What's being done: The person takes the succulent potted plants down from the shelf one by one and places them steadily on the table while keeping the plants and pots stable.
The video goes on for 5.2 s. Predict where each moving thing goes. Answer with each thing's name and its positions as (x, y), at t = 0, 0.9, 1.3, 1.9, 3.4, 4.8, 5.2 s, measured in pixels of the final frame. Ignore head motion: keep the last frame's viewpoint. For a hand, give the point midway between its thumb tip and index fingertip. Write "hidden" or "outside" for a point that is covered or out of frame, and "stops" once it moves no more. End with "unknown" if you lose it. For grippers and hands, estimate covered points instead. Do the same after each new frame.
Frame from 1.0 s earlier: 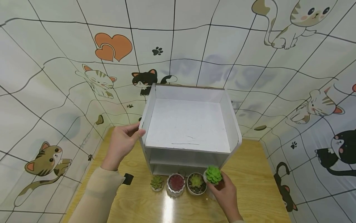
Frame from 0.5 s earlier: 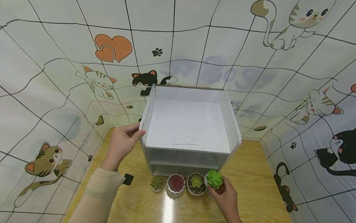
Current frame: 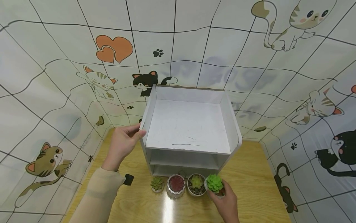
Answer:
bright green succulent in small white pot: (214, 184) (213, 190) (212, 194) (211, 197) (209, 202) (206, 203) (206, 203)
right hand: (215, 184) (215, 190) (214, 196) (213, 199) (211, 205) (208, 205) (208, 205)

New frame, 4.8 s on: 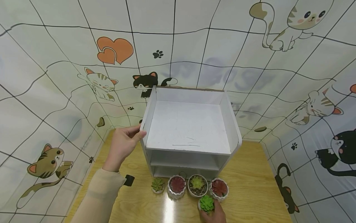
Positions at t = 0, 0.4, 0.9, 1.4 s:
right hand: (208, 206) (209, 206) (209, 207) (215, 209)

